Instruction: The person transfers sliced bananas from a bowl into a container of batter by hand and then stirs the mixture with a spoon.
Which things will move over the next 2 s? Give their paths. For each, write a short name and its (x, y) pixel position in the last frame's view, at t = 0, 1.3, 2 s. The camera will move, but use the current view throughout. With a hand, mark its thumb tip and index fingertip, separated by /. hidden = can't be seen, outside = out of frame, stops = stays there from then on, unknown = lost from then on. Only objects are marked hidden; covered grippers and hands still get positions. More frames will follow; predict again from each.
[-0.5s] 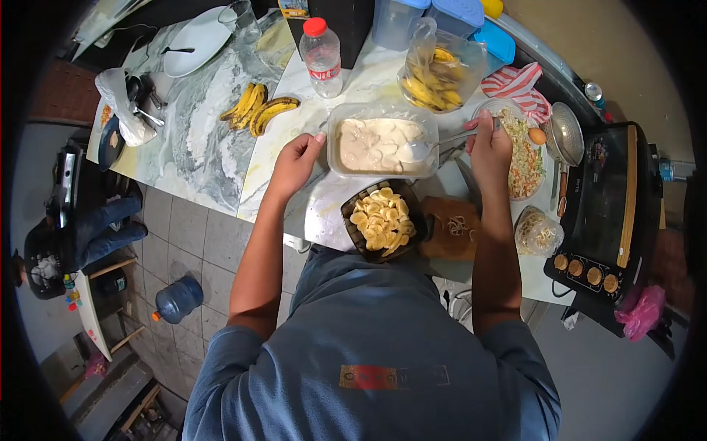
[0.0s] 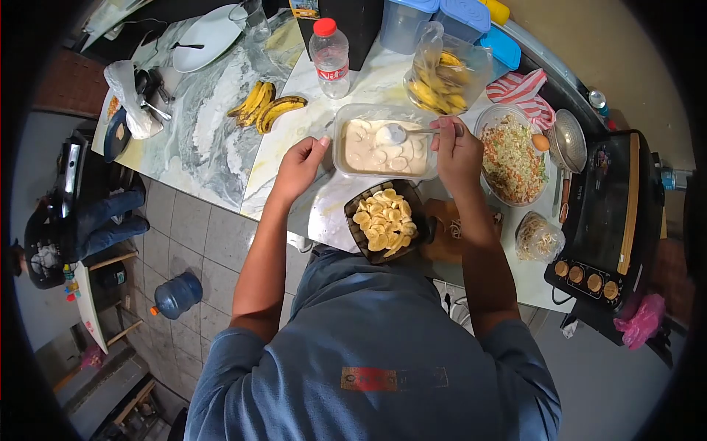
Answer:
metal spoon: (413, 132) (399, 123) (441, 152)
right hand: (441, 119)/(433, 126) (435, 116)/(422, 122) (449, 137)/(451, 138)

